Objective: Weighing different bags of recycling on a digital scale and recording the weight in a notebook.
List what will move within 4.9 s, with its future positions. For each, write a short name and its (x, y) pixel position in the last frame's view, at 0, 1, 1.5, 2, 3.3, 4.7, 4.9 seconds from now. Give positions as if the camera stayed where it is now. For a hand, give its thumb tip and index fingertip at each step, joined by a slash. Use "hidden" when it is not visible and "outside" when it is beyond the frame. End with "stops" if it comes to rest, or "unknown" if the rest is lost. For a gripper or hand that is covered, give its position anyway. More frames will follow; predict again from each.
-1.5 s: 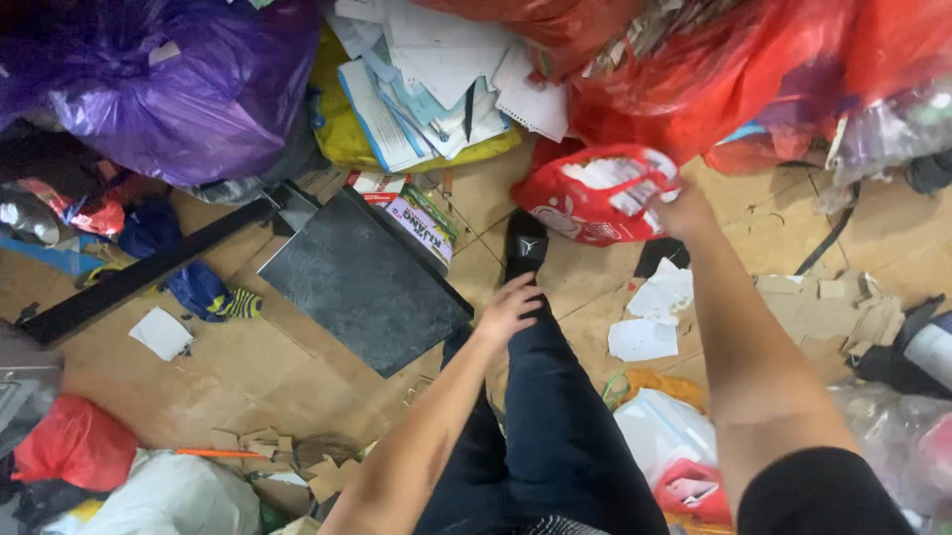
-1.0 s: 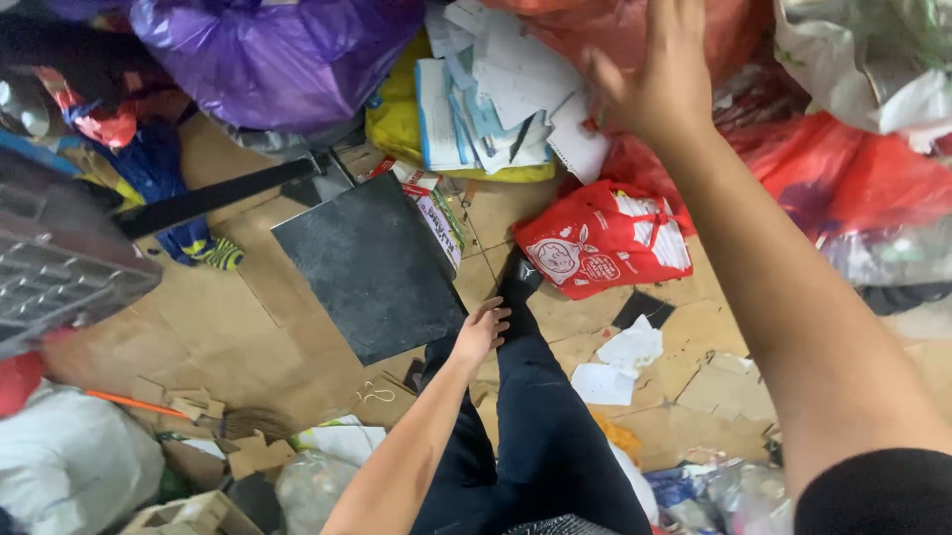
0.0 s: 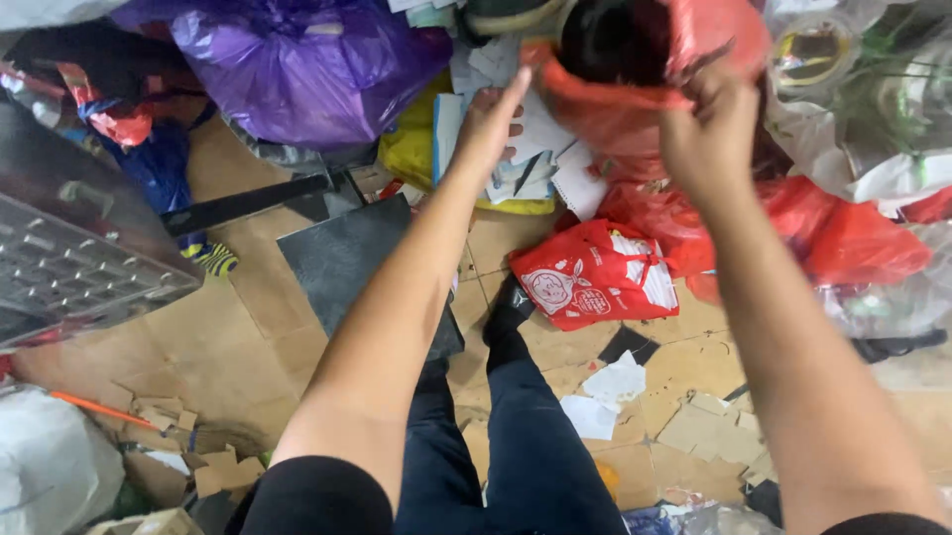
red striped sack of shoes: (640, 77) (623, 130) (644, 210) (546, 394) (335, 340) (365, 337) (406, 309)
left hand: (526, 93)/(520, 110) (522, 94)/(506, 115) (514, 237)/(509, 267) (421, 498)/(427, 517) (409, 393)/(430, 384) (445, 408)/(457, 398) (399, 439)/(393, 401)
right hand: (679, 109)/(690, 115) (674, 238)/(697, 256) (804, 324)/(801, 311) (751, 463)/(739, 447) (253, 406)/(267, 357) (297, 359)/(281, 314) (371, 309)/(357, 279)

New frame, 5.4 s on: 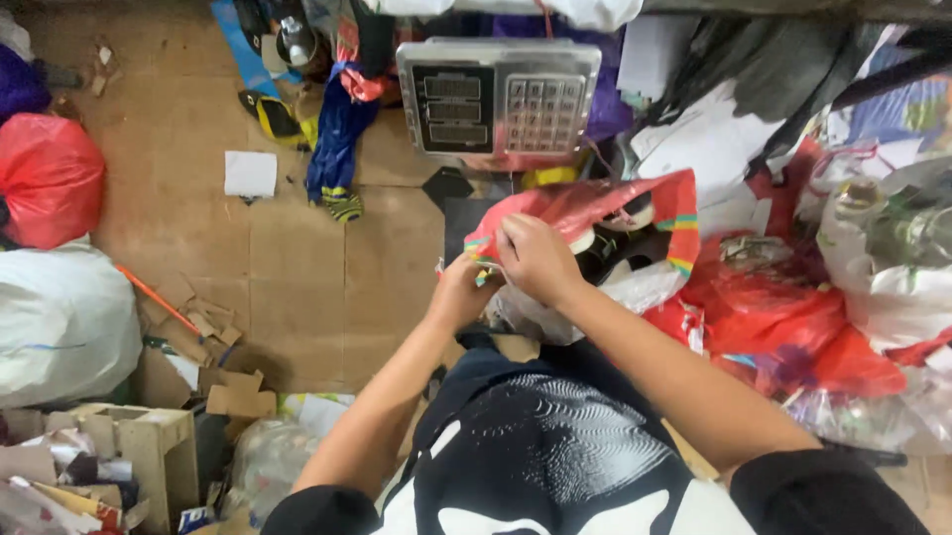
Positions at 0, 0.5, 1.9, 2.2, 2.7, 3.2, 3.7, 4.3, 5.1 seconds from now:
red striped sack of shoes: (588, 250) (542, 229) (502, 228) (504, 228) (511, 231) (515, 234) stops
left hand: (506, 288)/(500, 258) (472, 292)/(474, 280) (481, 314)/(455, 249) (495, 311)/(478, 237) (496, 310)/(490, 238) (495, 321)/(485, 244) (457, 333)/(433, 271) (406, 346)/(408, 334) (562, 301)/(571, 279)
right hand: (497, 240)/(505, 234) (622, 196)/(651, 170) (538, 192)/(559, 147) (523, 184)/(554, 120) (521, 190)/(548, 134) (558, 195)/(593, 154) (618, 304)/(621, 290) (678, 269)/(666, 267) outside

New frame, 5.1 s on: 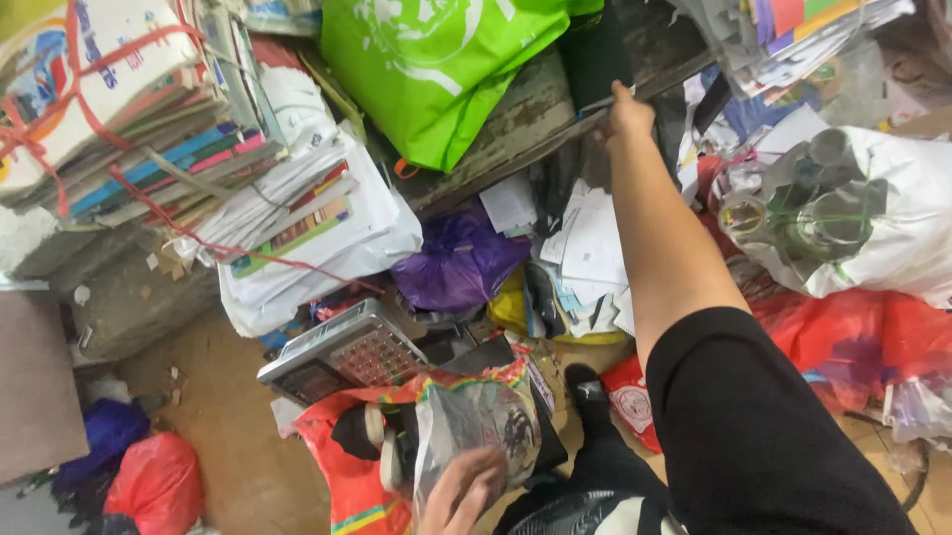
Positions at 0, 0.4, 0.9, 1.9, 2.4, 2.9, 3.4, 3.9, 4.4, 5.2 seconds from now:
black notebook: (598, 62) (602, 142) (495, 439) (343, 512) outside (356, 534) outside (332, 523) outside outside
blue pencil: hidden hidden hidden (338, 510) outside outside outside outside outside outside
left hand: (479, 489)/(484, 458) (553, 392)/(559, 363) (512, 423)/(452, 366) outside/(333, 465) outside/(262, 524) outside/(362, 510) outside/(287, 472) outside/(328, 493) outside/(306, 504) outside/(233, 509)
right hand: (616, 80)/(612, 96) (626, 175)/(618, 183) (518, 519)/(512, 494) outside/(416, 503) outside outside outside outside outside outside

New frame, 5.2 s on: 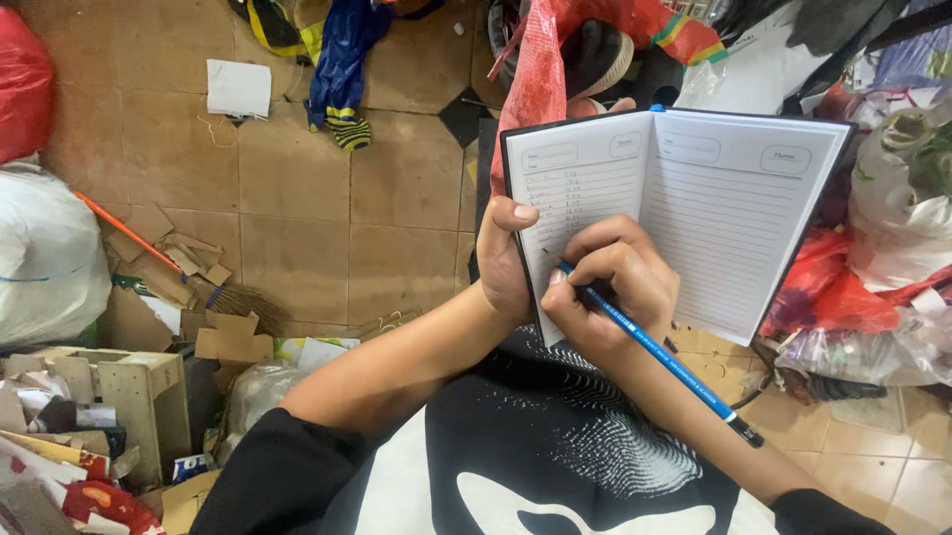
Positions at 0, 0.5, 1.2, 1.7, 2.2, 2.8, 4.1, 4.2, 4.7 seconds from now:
black notebook: (649, 223) (658, 226) (647, 223) (647, 227) (655, 220) (656, 219) (618, 200) (614, 201) (670, 207)
blue pencil: (653, 349) (646, 356) (647, 351) (644, 357) (650, 352) (652, 351) (682, 348) (677, 346) (659, 358)
left hand: (525, 209)/(594, 109) (523, 220)/(596, 116) (522, 211)/(595, 113) (525, 211)/(593, 113) (524, 211)/(591, 174) (535, 210)/(602, 109) (507, 204)/(576, 172) (507, 204)/(579, 173) (548, 207)/(612, 111)
right hand: (558, 270)/(581, 275) (557, 274)/(578, 280) (556, 271)/(578, 277) (552, 274)/(578, 283) (560, 271)/(585, 276) (561, 273)/(588, 278) (570, 272)/(603, 275) (586, 262)/(612, 268) (589, 278)/(620, 286)

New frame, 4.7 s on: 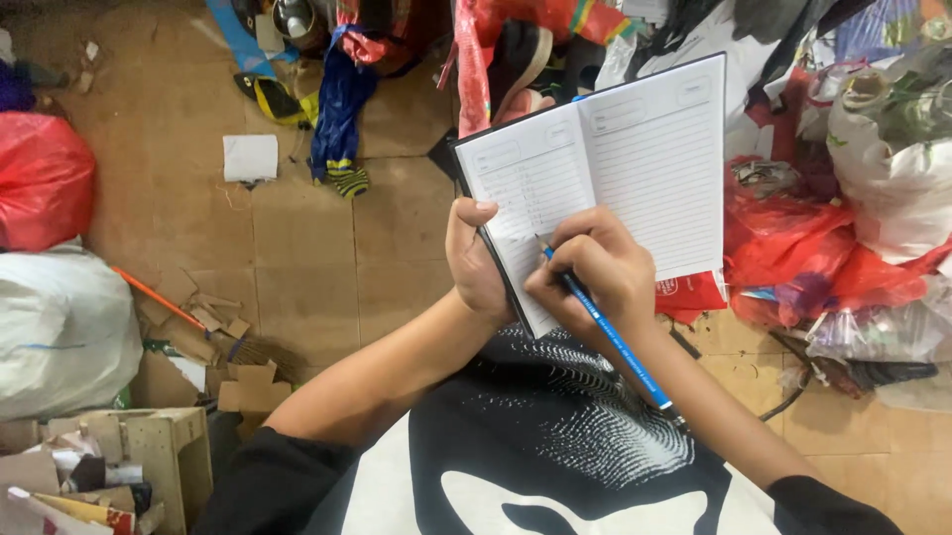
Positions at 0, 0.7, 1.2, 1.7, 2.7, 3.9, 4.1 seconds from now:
black notebook: (595, 190) (601, 200) (576, 194) (546, 176) (555, 167) stops
blue pencil: (608, 331) (611, 341) (598, 332) (560, 311) (589, 297) (576, 300) (578, 298)
left hand: (482, 201)/(534, 114) (486, 208)/(536, 105) (463, 212)/(529, 150) (435, 200)/(498, 159) (447, 194)/(513, 154) stops
right hand: (537, 266)/(562, 268) (536, 269)/(563, 273) (524, 260)/(544, 265) (490, 251)/(505, 255) (512, 232)/(532, 237) (506, 233)/(520, 240) (511, 232)/(525, 240)

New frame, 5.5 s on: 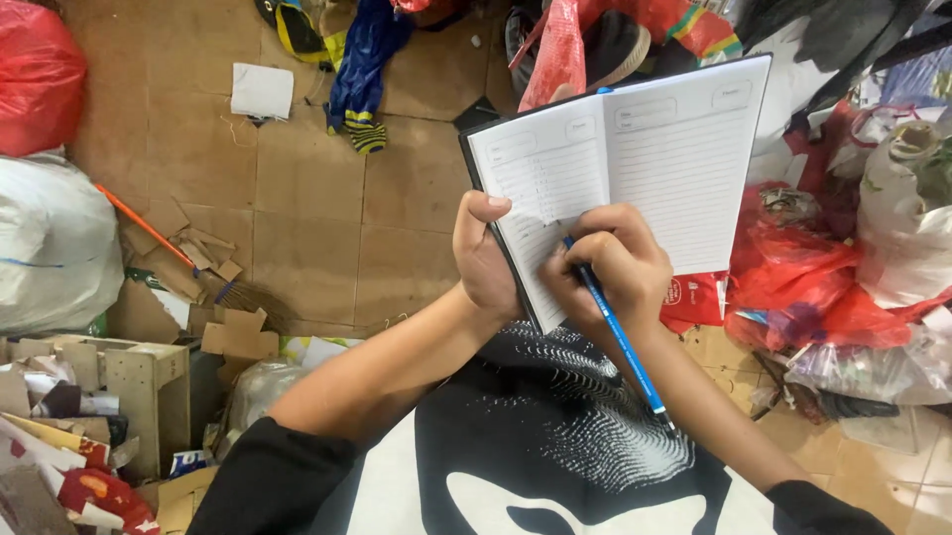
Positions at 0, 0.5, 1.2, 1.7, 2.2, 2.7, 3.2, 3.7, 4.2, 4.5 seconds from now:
red striped sack of shoes: (616, 48) (616, 48) (616, 48) (616, 48) (616, 48) (616, 48) (616, 48) (616, 48) (697, 101) (603, 121)
black notebook: (610, 187) (620, 224) (659, 238) (710, 217) (771, 202) (859, 87) outside outside outside hidden
blue pencil: (617, 328) (680, 214) (689, 225) (737, 225) (772, 194) hidden hidden hidden hidden hidden
left hand: (494, 205)/(564, 172) (528, 209)/(594, 192) (594, 210)/(660, 124) (650, 196)/(716, 125) (788, 172)/(753, 144) outside/(935, 117) (916, 199)/(899, 162) (938, 186)/(936, 145) (643, 128)/(653, 64) (480, 194)/(505, 158)
right hand: (557, 251)/(573, 265) (636, 301)/(662, 235) (679, 301)/(721, 204) (824, 232)/(876, 184) (825, 264)/(829, 191) (877, 148)/(879, 109) outside (848, 113)/(893, 88) (711, 191)/(700, 146) (673, 185)/(655, 147)

